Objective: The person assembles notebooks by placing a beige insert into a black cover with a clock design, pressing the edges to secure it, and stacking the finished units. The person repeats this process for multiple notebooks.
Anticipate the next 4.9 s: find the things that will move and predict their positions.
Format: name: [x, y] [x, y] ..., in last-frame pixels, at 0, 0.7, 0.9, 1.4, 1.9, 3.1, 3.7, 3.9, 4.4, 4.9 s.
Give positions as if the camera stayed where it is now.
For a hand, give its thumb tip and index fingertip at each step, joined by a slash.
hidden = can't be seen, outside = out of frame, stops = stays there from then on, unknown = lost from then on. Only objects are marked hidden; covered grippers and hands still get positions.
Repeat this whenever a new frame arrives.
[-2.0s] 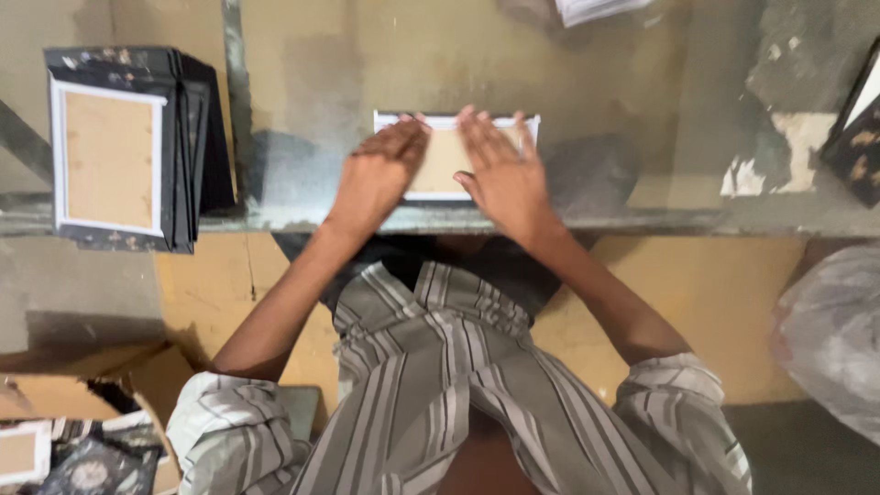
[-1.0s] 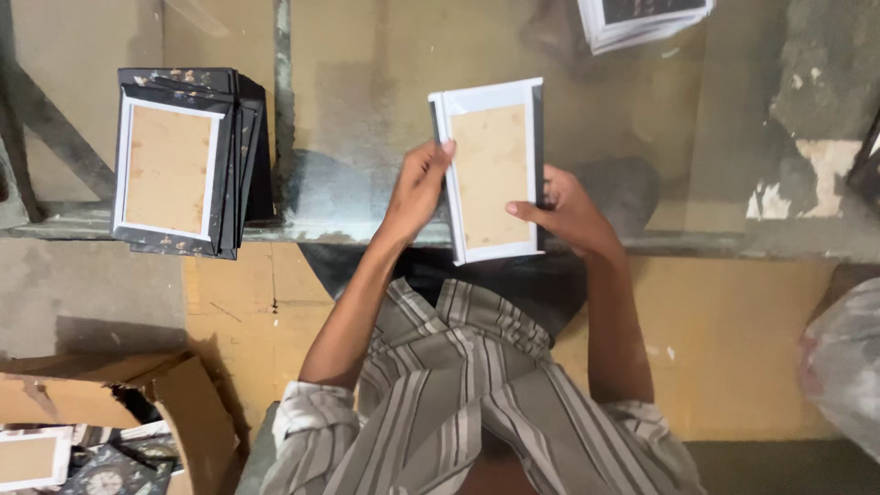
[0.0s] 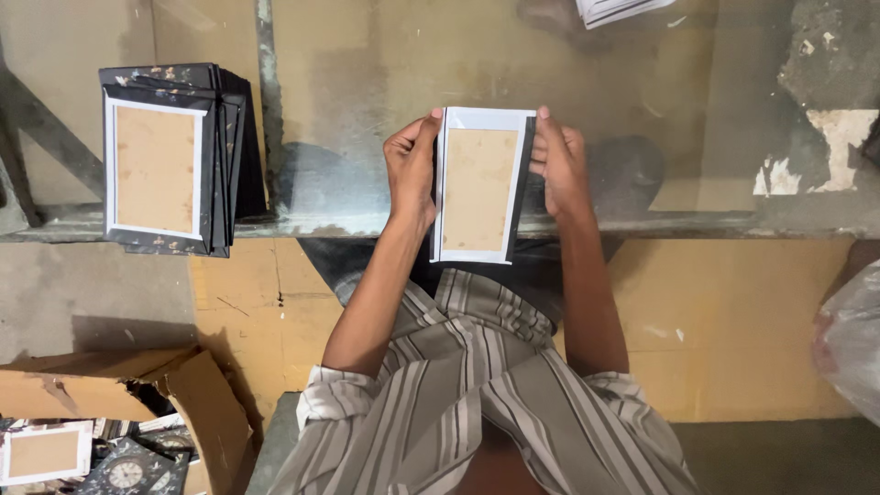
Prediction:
black clock-print cover with beige board: [481, 184] [480, 196] [472, 211] [467, 205] [459, 193] [453, 208] [540, 141] [517, 189] [494, 185] [491, 191]
left hand: [438, 114]/[454, 133] [451, 131]/[453, 124] [448, 152]/[451, 126] [452, 179]/[463, 148] [484, 66]/[490, 37] [472, 142]/[444, 119] [448, 189]/[442, 190] [468, 187]/[481, 164] [446, 140]/[469, 155] [462, 148]/[468, 146]
right hand: [543, 110]/[523, 135] [512, 143]/[508, 130] [500, 153]/[503, 142] [474, 202]/[478, 130] [469, 183]/[476, 143] [459, 230]/[537, 138] [558, 186]/[606, 141] [526, 184]/[531, 163] [574, 146]/[535, 142] [536, 142]/[524, 145]

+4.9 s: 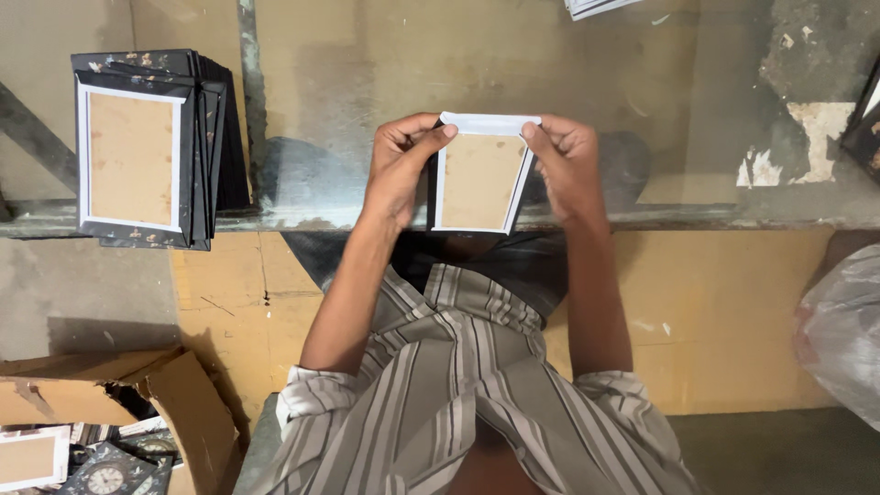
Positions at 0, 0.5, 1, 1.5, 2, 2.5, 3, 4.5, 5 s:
black clock-print cover with beige board: [481, 175] [455, 178] [457, 183] [454, 183] [444, 178] [445, 176] [410, 144] [121, 155] [121, 155]
left hand: [452, 131]/[458, 129] [444, 155]/[445, 95] [447, 161]/[453, 134] [503, 75]/[511, 31] [535, 55]/[537, 21] [496, 53]/[497, 43] [367, 128]/[368, 117] [394, 163]/[377, 136] [394, 163]/[380, 142]
right hand: [525, 126]/[513, 130] [486, 134]/[493, 127] [463, 193]/[467, 122] [462, 187]/[467, 145] [452, 185]/[524, 116] [444, 219]/[514, 120] [466, 199]/[541, 125] outside outside

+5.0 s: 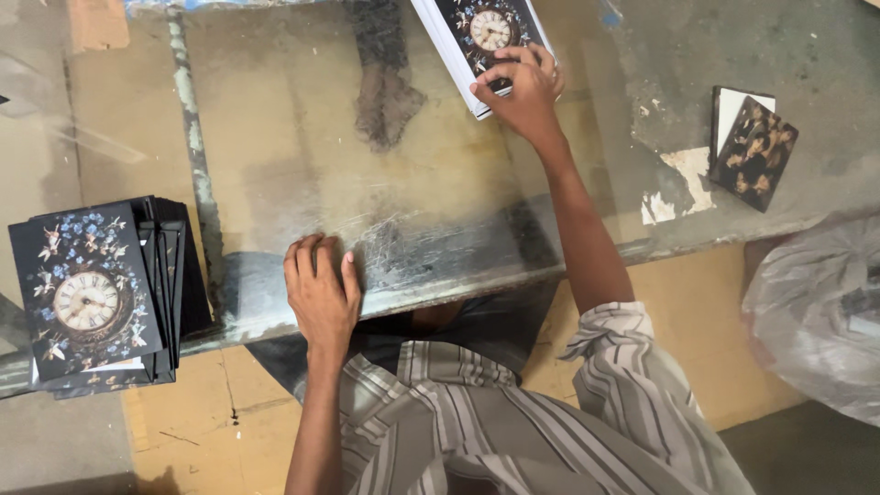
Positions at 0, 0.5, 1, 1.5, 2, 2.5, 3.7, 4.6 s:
black clock-print cover with beige board: [490, 30] [492, 39] [492, 44] [493, 52] [493, 50] [495, 51] [494, 46] [457, 268]
left hand: [348, 255]/[333, 239] [346, 255]/[334, 239] [345, 255]/[335, 239] [344, 254]/[334, 240] [346, 256]/[335, 240] [405, 179]/[395, 171] [464, 96]/[451, 104] [420, 267]/[442, 248]
right hand: [476, 91]/[485, 86] [463, 101]/[471, 93] [464, 107]/[470, 89] [468, 101]/[471, 93] [479, 93]/[484, 89] [478, 96]/[481, 89] [565, 27]/[553, 28] [518, 223]/[486, 217]

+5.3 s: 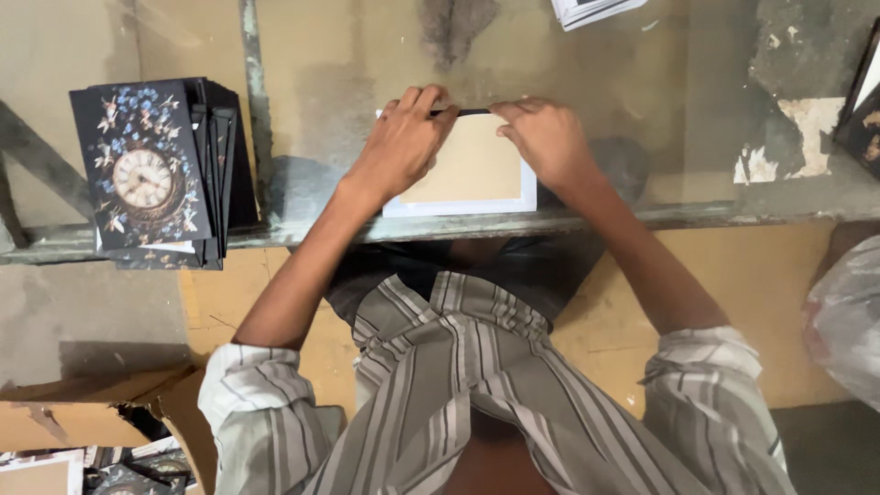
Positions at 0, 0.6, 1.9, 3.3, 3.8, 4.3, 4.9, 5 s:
black clock-print cover with beige board: [461, 162] [456, 163] [458, 176] [476, 160] [494, 174] [490, 178] [484, 184] [479, 180]
left hand: [430, 136]/[449, 111] [437, 154]/[445, 138] [366, 150]/[406, 103] [398, 147]/[403, 96] [456, 193]/[430, 202] [445, 123]/[464, 148] [458, 123]/[461, 122] [453, 116]/[456, 109]
right hand: [498, 130]/[497, 108] [464, 165]/[464, 125] [511, 206]/[505, 198] [470, 190]/[530, 107] [536, 164]/[560, 137] [544, 119]/[525, 130] [520, 125]/[515, 118] [509, 129]/[511, 112]

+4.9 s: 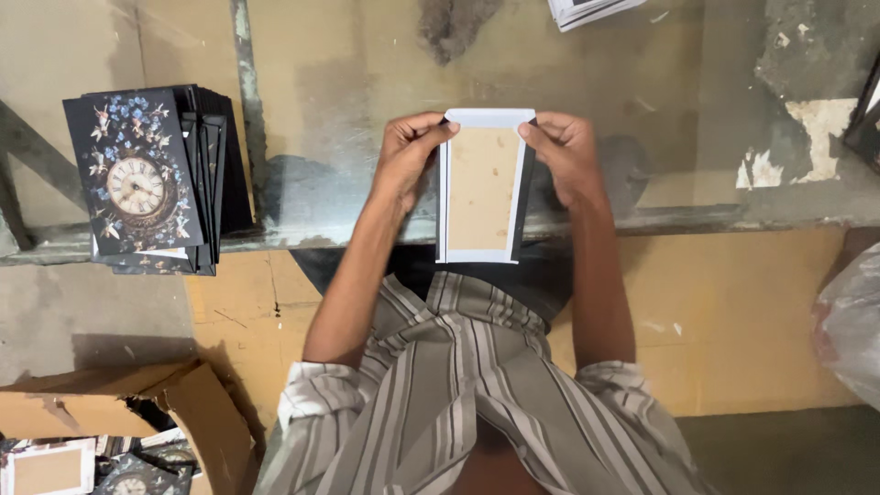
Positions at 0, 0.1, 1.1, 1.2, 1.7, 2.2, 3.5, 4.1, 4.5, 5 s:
black clock-print cover with beige board: [484, 186] [479, 182] [467, 195] [470, 195] [468, 198] [461, 213] [484, 177] [463, 196] stops
left hand: [457, 123]/[460, 122] [452, 116]/[455, 108] [501, 73]/[499, 31] [504, 81]/[508, 43] [554, 98]/[576, 70] [503, 136]/[467, 118] [471, 125]/[478, 125] [452, 174]/[458, 113] [452, 179]/[456, 148] [507, 62]/[512, 43]
right hand: [522, 123]/[517, 116] [510, 128]/[513, 110] [476, 193]/[480, 154] [476, 192]/[486, 158] [470, 183]/[538, 116] [460, 254]/[509, 144] [530, 128]/[524, 123] [497, 152]/[499, 143] [470, 214]/[472, 139] [471, 199]/[475, 152]

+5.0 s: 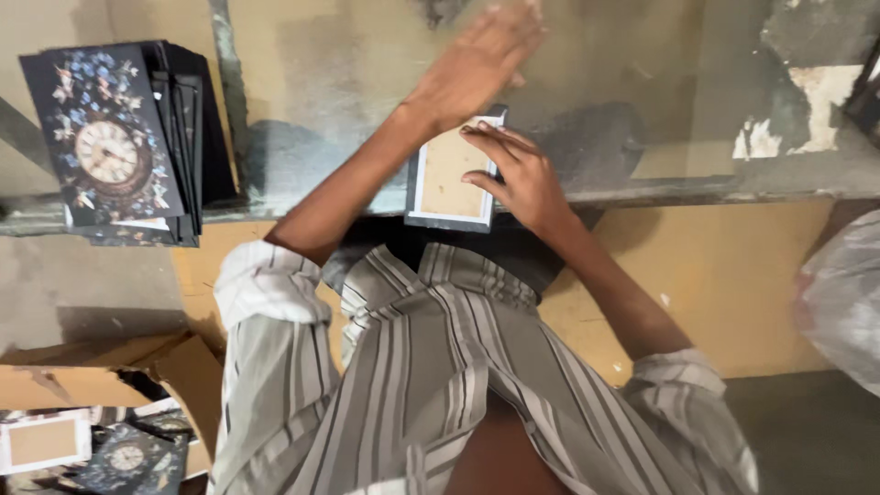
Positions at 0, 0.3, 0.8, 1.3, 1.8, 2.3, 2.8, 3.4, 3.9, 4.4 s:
black clock-print cover with beige board: [455, 170] [456, 176] [445, 183] [439, 191] [17, 175] [120, 166] stops
black clock-print cover with beige board: outside outside outside outside outside outside outside [495, 80] [484, 98] [460, 198]
left hand: [504, 42]/[509, 21] [513, 28]/[504, 16] [523, 62]/[517, 34] [472, 132]/[440, 89] [53, 205]/outside [305, 206]/[308, 199] [339, 204]/[344, 195] [444, 105]/outside [422, 112]/[427, 52] [465, 172]/[496, 150]
right hand: [466, 181]/[471, 132] [464, 187]/[508, 129] [450, 219]/[523, 121] [451, 236]/[492, 132] [515, 177]/[576, 121] outside outside [605, 10]/outside [473, 151]/[482, 140] [536, 183]/[527, 129]

